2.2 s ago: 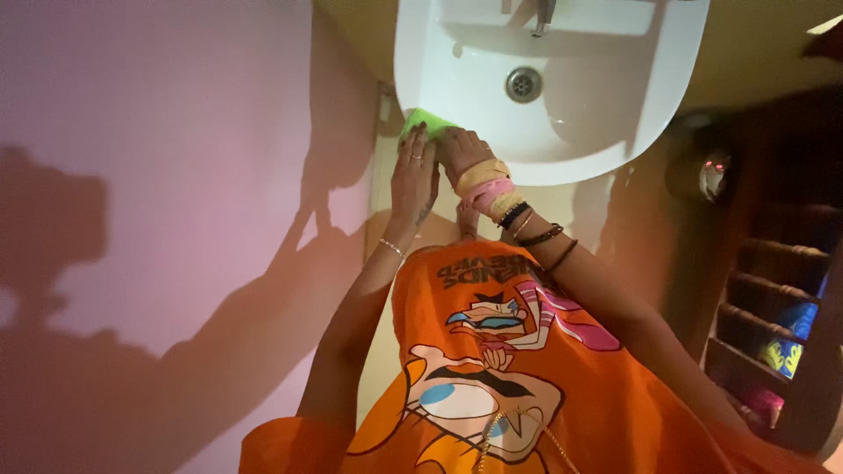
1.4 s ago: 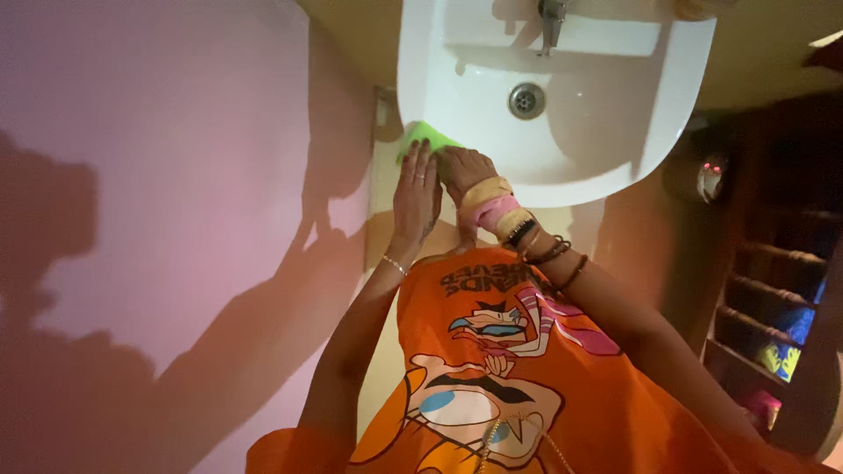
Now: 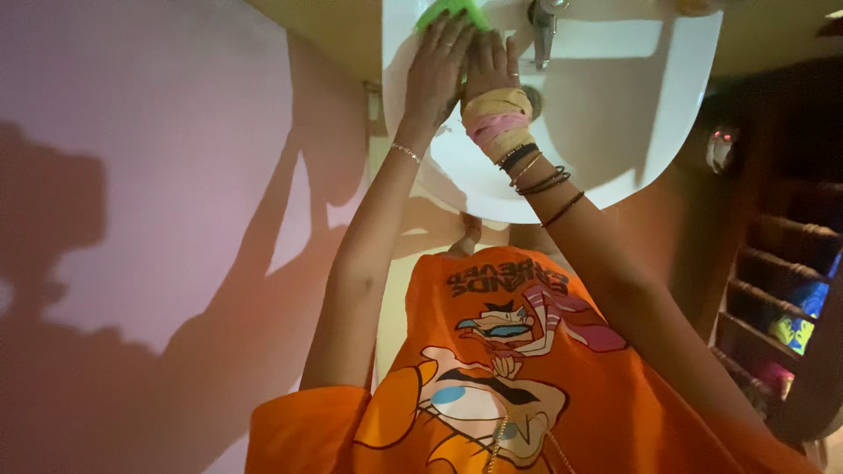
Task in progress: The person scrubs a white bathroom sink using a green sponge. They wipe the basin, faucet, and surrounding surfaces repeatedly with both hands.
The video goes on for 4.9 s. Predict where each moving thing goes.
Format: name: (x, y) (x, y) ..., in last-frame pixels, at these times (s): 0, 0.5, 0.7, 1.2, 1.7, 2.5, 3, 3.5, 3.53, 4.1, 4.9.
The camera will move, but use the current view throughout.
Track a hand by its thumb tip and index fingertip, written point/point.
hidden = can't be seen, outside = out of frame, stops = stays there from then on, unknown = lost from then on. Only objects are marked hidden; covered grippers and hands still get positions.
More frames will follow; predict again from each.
green sponge: (453, 17) (459, 23) (443, 48) (423, 53) (417, 109) (430, 62) (427, 55) (423, 48) (424, 48) (419, 80) (440, 158)
left hand: (458, 58)/(467, 27) (448, 62)/(460, 26) (426, 53)/(440, 21) (415, 94)/(412, 53) (410, 151)/(409, 116) (415, 85)/(414, 49) unknown
right hand: (470, 87)/(477, 43) (470, 88)/(468, 40) (457, 83)/(452, 35) (439, 99)/(433, 59) (443, 155)/(435, 125) (451, 94)/(446, 65) (456, 70)/(456, 63) (457, 77)/(455, 70) (455, 79)/(452, 70) (444, 116)/(424, 90) (459, 210)/(456, 173)

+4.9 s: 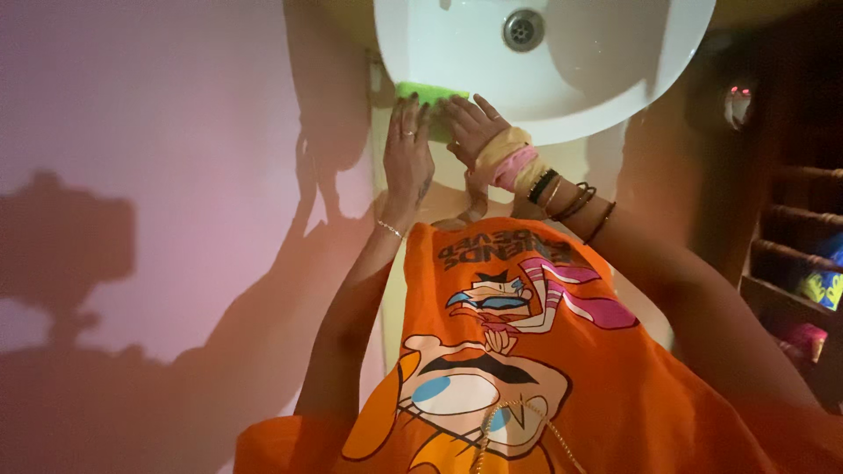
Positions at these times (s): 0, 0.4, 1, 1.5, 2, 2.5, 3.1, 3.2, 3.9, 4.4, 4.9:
green sponge: (432, 105) (480, 127) (458, 109) (526, 114) (516, 116) (579, 110) (573, 76) (574, 78) (559, 36) (571, 50) (529, 137)
left hand: (418, 134)/(426, 105) (473, 158)/(474, 125) (443, 134)/(452, 107) (505, 143)/(517, 112) (501, 143)/(511, 113) (552, 143)/(567, 110) (546, 112)/(557, 86) (545, 115)/(557, 89) (561, 85)/(549, 45) (548, 72)/(554, 58) (507, 139)/(497, 146)
right hand: (458, 156)/(450, 118) (500, 169)/(493, 131) (471, 156)/(470, 114) (545, 151)/(541, 117) (536, 154)/(535, 118) (593, 146)/(594, 113) (578, 124)/(582, 88) (577, 125)/(579, 83) (562, 61)/(554, 38) (566, 72)/(560, 43) (540, 139)/(533, 111)

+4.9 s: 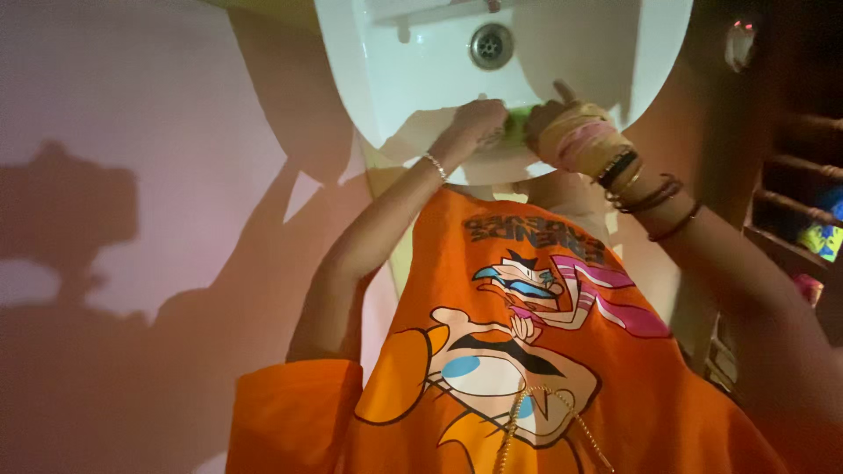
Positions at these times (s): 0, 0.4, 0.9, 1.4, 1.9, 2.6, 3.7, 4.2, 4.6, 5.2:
green sponge: (519, 122) (446, 109) (433, 80) (438, 92) (442, 83) hidden (437, 86) (489, 119) (535, 105) (556, 59)
left hand: (497, 124)/(487, 132) (430, 119)/(427, 123) (431, 105)/(416, 70) (443, 112)/(423, 96) (425, 112)/(422, 88) (438, 105)/(439, 103) (442, 124)/(435, 130) (474, 143)/(467, 153) (524, 140)/(524, 129) (553, 95)/(555, 61)
right hand: (528, 124)/(522, 95) (463, 146)/(455, 119) (473, 148)/(470, 116) (470, 142)/(491, 128) (470, 138)/(477, 126) (478, 130)/(479, 126) (482, 132)/(480, 127) (526, 132)/(525, 128) (569, 117)/(572, 116) (589, 105)/(598, 103)

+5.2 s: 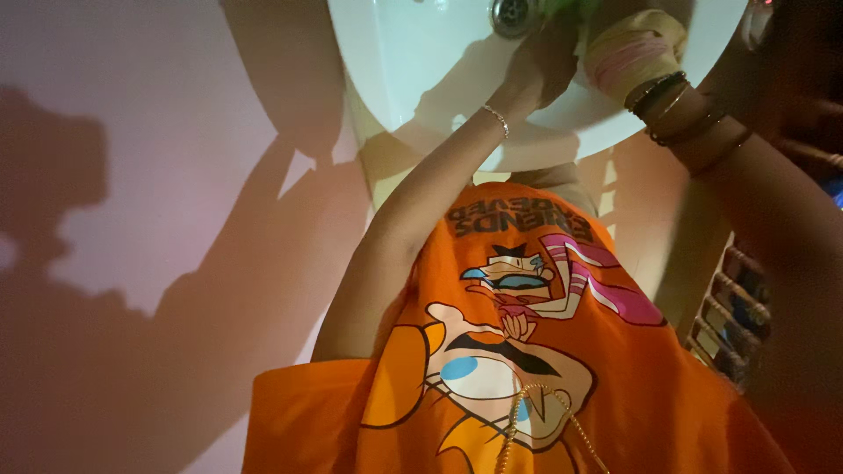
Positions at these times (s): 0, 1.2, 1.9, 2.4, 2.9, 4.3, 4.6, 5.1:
green sponge: (577, 13) (425, 13) (526, 7) (549, 11) (571, 16) (452, 4) outside (455, 5)
left hand: (571, 57)/(576, 17) (423, 39)/(409, 6) (510, 21)/(515, 9) (556, 10)/(551, 9) (569, 39)/(578, 21) (443, 45)/(444, 35) (444, 31)/(440, 40) (452, 26)/(450, 23)
right hand: (610, 69)/(620, 66) (482, 55)/(492, 49) (541, 42)/(551, 29) (573, 59)/(580, 42) (594, 71)/(591, 52) (473, 31)/(470, 32) (489, 24)/(503, 35) (505, 78)/(506, 54)

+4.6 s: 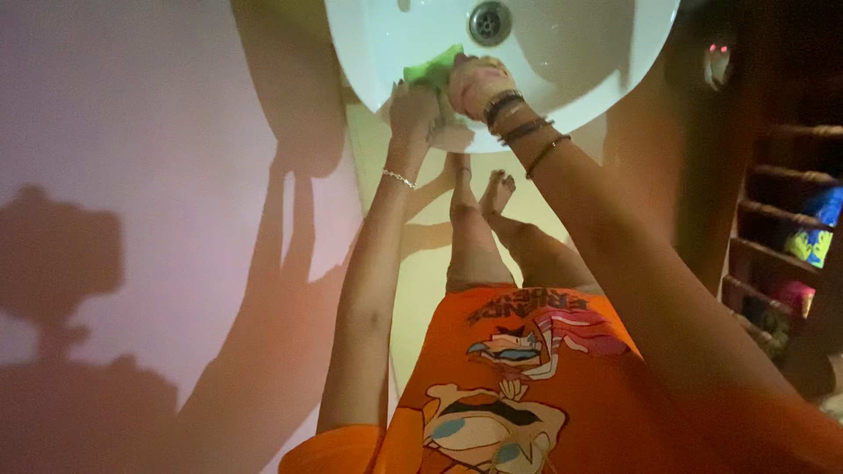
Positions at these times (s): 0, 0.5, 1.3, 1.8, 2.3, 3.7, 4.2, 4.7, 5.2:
green sponge: (435, 70) (437, 76) (456, 74) (443, 74) (417, 80) (529, 35) (550, 26) (535, 110) (476, 133)
left hand: (429, 98)/(427, 106) (437, 96)/(435, 93) (455, 106)/(452, 82) (438, 103)/(429, 79) (425, 133)/(413, 108) (511, 77)/(513, 53) (516, 65)/(528, 48) (518, 111)/(517, 112) (459, 142)/(454, 153)
right hand: (470, 91)/(484, 99) (490, 133)/(488, 111) (481, 123)/(488, 112) (464, 120)/(461, 89) (437, 121)/(424, 90) (518, 80)/(523, 38) (546, 79)/(548, 37) (542, 123)/(554, 108) (514, 136)/(518, 127)

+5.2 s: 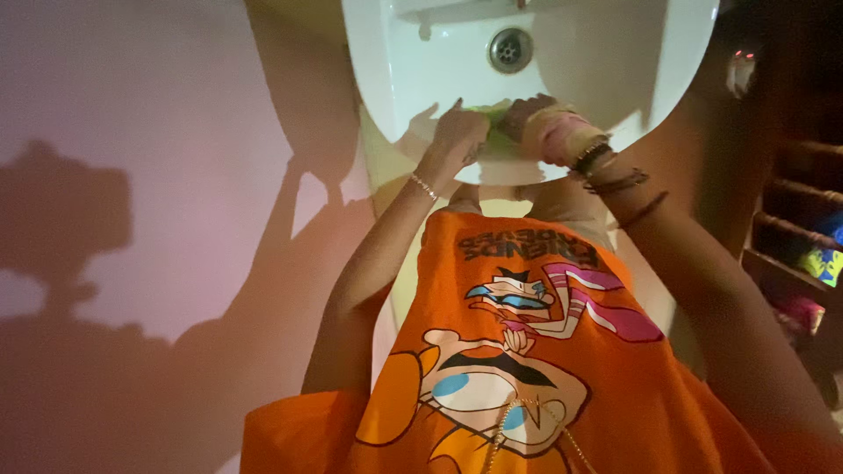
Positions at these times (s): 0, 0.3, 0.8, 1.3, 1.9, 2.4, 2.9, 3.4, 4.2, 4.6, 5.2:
green sponge: (495, 121) (446, 89) (459, 48) (520, 98) (512, 48) (491, 95) (533, 99) (587, 61) (619, 18) (569, 28) (446, 55)
left hand: (476, 128)/(471, 140) (450, 107)/(442, 109) (459, 75)/(451, 55) (502, 131)/(507, 114) (515, 90)/(505, 68) (490, 133)/(492, 128) (525, 124)/(538, 109) (551, 106)/(572, 71) (584, 70)/(596, 52) (556, 71)/(550, 69) (457, 75)/(449, 52)
right hand: (533, 128)/(538, 119) (479, 133)/(466, 106) (513, 101)/(513, 99) (532, 112)/(536, 102) (530, 86)/(523, 57) (517, 121)/(510, 104) (550, 117)/(549, 100) (587, 92)/(599, 73) (612, 76)/(619, 39) (569, 84)/(567, 43) (488, 101)/(480, 65)

